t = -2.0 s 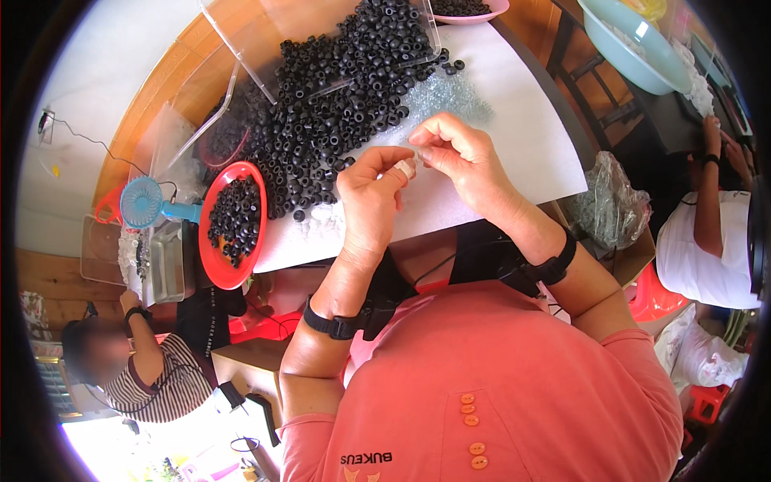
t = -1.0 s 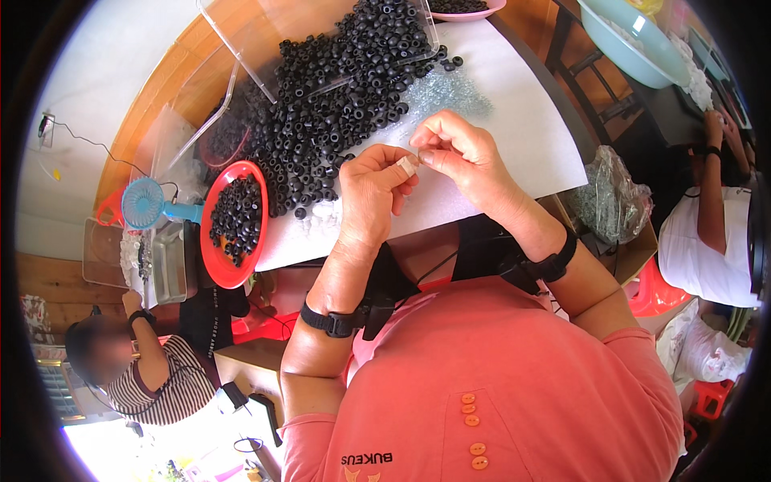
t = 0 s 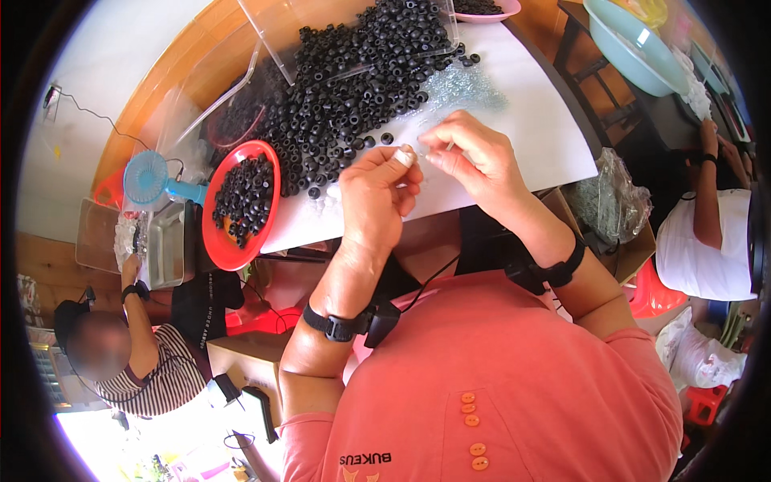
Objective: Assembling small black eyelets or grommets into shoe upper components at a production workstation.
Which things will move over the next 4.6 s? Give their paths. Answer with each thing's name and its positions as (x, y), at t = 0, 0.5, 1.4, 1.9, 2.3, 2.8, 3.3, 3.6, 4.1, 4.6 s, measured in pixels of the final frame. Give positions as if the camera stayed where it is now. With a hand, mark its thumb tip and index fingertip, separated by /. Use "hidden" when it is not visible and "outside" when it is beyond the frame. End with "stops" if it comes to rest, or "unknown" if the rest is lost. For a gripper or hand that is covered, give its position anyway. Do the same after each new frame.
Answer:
black round plastic eyelet: (387, 139) (387, 139) (417, 174) (389, 184) (376, 185) (378, 189) (388, 183) (387, 173) (371, 158) (376, 165)
small black plastic insert ring: hidden hidden hidden hidden hidden (424, 152) (421, 161) (419, 167) (404, 174) (388, 183)
tiny metal spring: (424, 154) (430, 159) (422, 175) hidden hidden hidden hidden hidden hidden hidden
left hand: (406, 147)/(412, 157) (387, 152)/(387, 150) (417, 180)/(415, 174) (386, 185)/(385, 182) (370, 188)/(371, 178) (373, 190)/(377, 178) (383, 187)/(389, 172) (383, 175)/(390, 163) (365, 160)/(372, 150) (369, 170)/(372, 154)
right hand: (436, 153)/(435, 146) (438, 160)/(444, 156) (432, 173)/(429, 167) (399, 177)/(391, 167) (372, 145)/(374, 142) (431, 153)/(433, 149) (442, 153)/(435, 152) (428, 166)/(426, 163) (382, 232)/(384, 220) (395, 182)/(396, 176)

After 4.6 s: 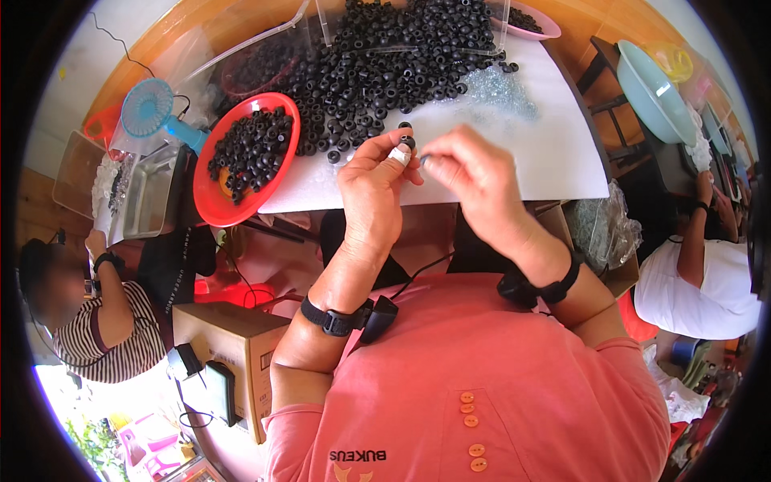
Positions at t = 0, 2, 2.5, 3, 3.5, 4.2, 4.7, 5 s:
black round plastic eyelet: (407, 142) (419, 154) (423, 155) (424, 159) (425, 165) (420, 158) (431, 158) (429, 157)
left hand: (400, 145)/(405, 131) (415, 154)/(417, 146) (416, 157)/(418, 150) (422, 161)/(421, 154) (422, 164)/(423, 158) (411, 153)/(417, 147) (424, 156)/(431, 162) (422, 159)/(430, 163)
right hand: (431, 161)/(432, 156) (428, 143)/(431, 141) (434, 152)/(432, 145) (432, 149)/(435, 149) (434, 164)/(443, 161) (422, 164)/(431, 153) (428, 168)/(443, 157) (425, 161)/(442, 150)

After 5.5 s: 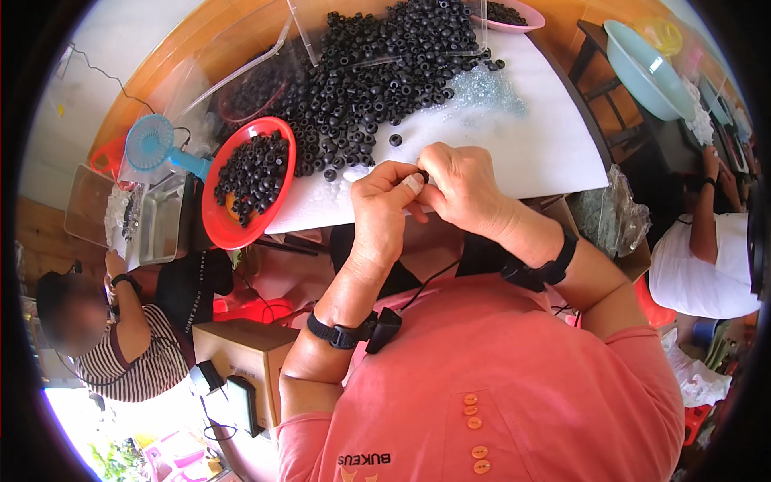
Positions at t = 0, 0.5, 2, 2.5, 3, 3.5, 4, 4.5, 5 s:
black round plastic eyelet: (423, 176) (423, 171) hidden (438, 175) (425, 170) (422, 171) (402, 153) (385, 138) (406, 165)
left hand: (416, 173)/(425, 173) (418, 174)/(429, 183) (414, 197)/(429, 180) (430, 184)/(434, 172) (431, 175)/(430, 167) (419, 176)/(414, 169) (400, 146)/(404, 133) (379, 149)/(384, 135) (402, 169)/(408, 157)
right hand: (418, 179)/(431, 166) (420, 176)/(429, 164) (434, 184)/(441, 177) (446, 178)/(444, 170) (447, 168)/(449, 164) (449, 160)/(451, 161) (491, 134)/(492, 130) (462, 148)/(462, 142) (498, 142)/(492, 139)

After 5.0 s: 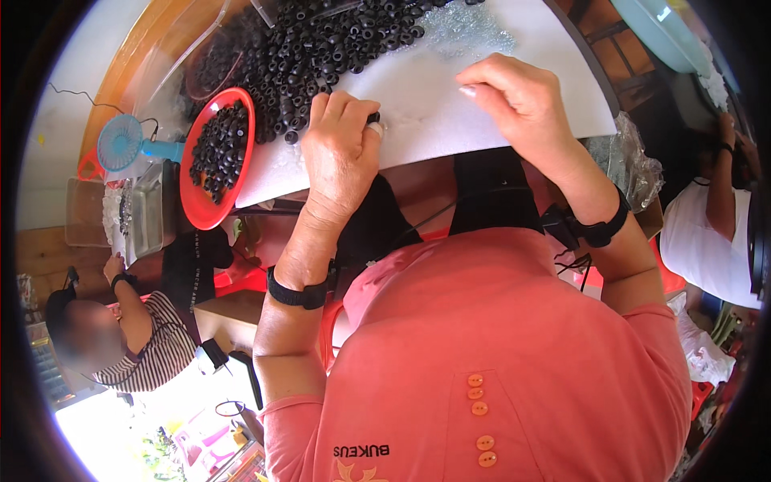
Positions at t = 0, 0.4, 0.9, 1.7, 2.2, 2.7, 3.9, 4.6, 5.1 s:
left hand: (369, 123)/(374, 109) (373, 120)/(377, 104) (373, 123)/(378, 102) (369, 123)/(377, 98) (369, 122)/(376, 93) (372, 123)/(375, 94) (365, 127)/(367, 111) (362, 130)/(365, 115) (368, 122)/(370, 104)
right hand: (478, 83)/(470, 80) (511, 75)/(511, 68) (445, 226)/(442, 223) (438, 204)/(439, 202) (435, 167)/(440, 168) (455, 195)/(460, 190) (485, 64)/(484, 66) (490, 68)/(487, 65) (478, 72)/(478, 69)

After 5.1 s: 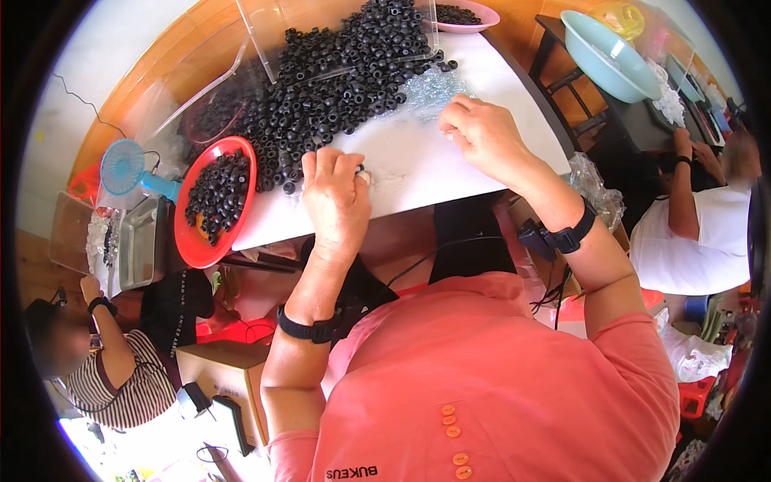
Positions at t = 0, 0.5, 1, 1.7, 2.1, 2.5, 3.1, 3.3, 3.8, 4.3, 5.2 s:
black round plastic eyelet: (359, 167) hidden hidden hidden hidden hidden hidden hidden (354, 162) (359, 158) (374, 173)
tiny metal spring: hidden (394, 156) (387, 152) (391, 144) (401, 140) (400, 145) (400, 140) (399, 142) (408, 145) (403, 154) (373, 168)
left hand: (356, 177)/(359, 161) (386, 156)/(396, 158) (386, 158)/(388, 156) (385, 142)/(389, 147) (391, 151)/(390, 144) (395, 149)/(390, 144) (390, 138)/(393, 143) (394, 142)/(394, 144) (339, 177)/(337, 168) (355, 168)/(357, 155) (373, 180)/(376, 169)
right hand: (451, 132)/(451, 129) (403, 156)/(404, 150) (394, 146)/(406, 145) (397, 140)/(406, 140) (405, 141)/(411, 135) (406, 146)/(408, 144) (407, 138)/(411, 141) (406, 139)/(411, 142) (414, 143)/(422, 146) (409, 152)/(418, 150) (378, 162)/(384, 160)

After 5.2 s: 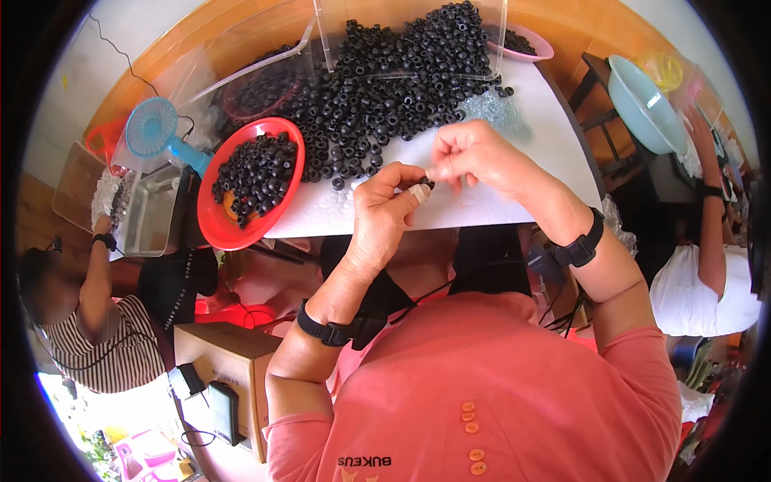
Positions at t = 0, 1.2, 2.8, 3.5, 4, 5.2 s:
black round plastic eyelet: (428, 183) (399, 165) (412, 167) (411, 164) (408, 167) (416, 176)
small black plastic insert ring: hidden hidden (430, 155) (413, 159) (408, 157) (418, 171)
left hand: (425, 190)/(429, 180) (396, 170)/(400, 157) (408, 170)/(413, 157) (406, 167)/(411, 158) (404, 168)/(410, 160) (411, 177)/(413, 169)
right hand: (435, 173)/(440, 173) (423, 143)/(403, 130) (432, 162)/(436, 157) (418, 159)/(419, 158) (412, 157)/(414, 158) (426, 174)/(431, 169)

